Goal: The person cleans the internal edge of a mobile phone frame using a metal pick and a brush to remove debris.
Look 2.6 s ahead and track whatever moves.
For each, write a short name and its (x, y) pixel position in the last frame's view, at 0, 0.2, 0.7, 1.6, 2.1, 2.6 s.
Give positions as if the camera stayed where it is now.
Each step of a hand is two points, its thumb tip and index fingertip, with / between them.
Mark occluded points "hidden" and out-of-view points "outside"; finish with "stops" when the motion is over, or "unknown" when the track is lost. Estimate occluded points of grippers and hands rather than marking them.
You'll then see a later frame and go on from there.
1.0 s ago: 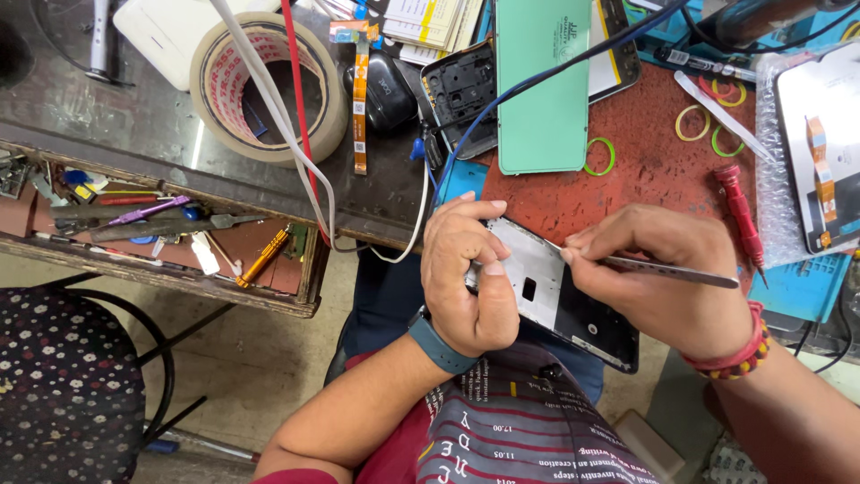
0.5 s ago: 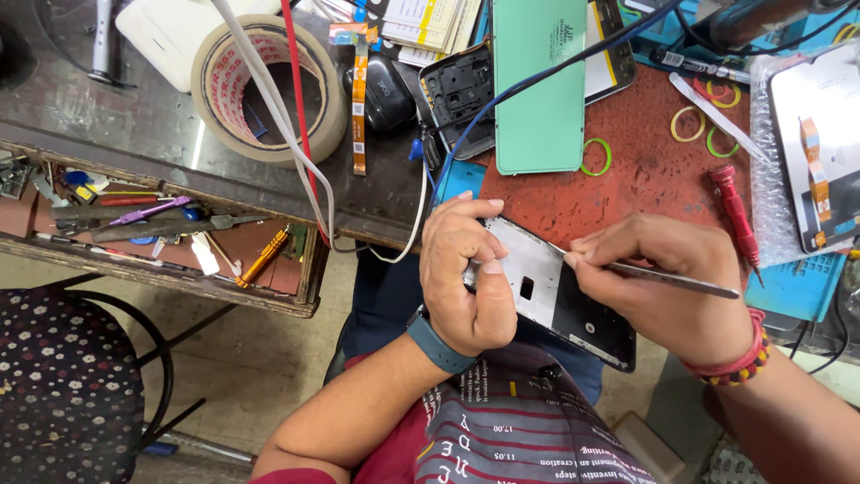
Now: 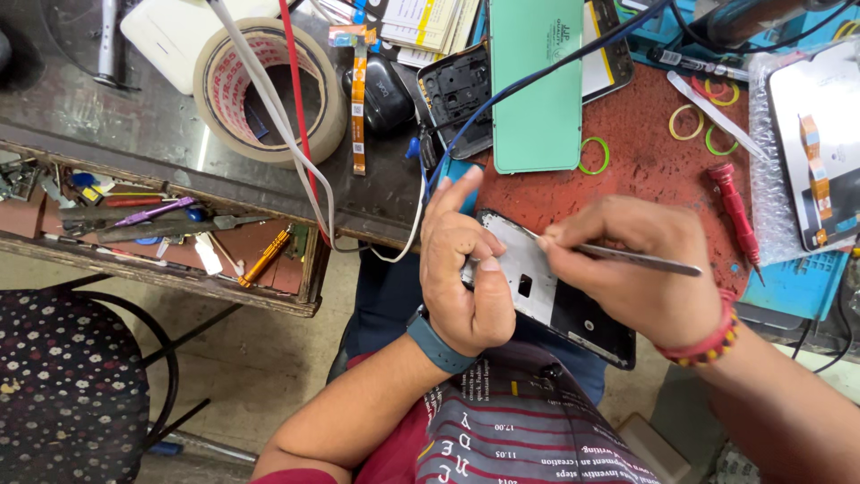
metal pick tool: (611, 253) (607, 247) (601, 244) (592, 245) (594, 243) (582, 236)
right hand: (552, 250)/(566, 248) (542, 241)/(558, 239) (538, 239)/(554, 236) (531, 241)/(549, 238) (532, 238)/(550, 235) (522, 232)/(538, 229)

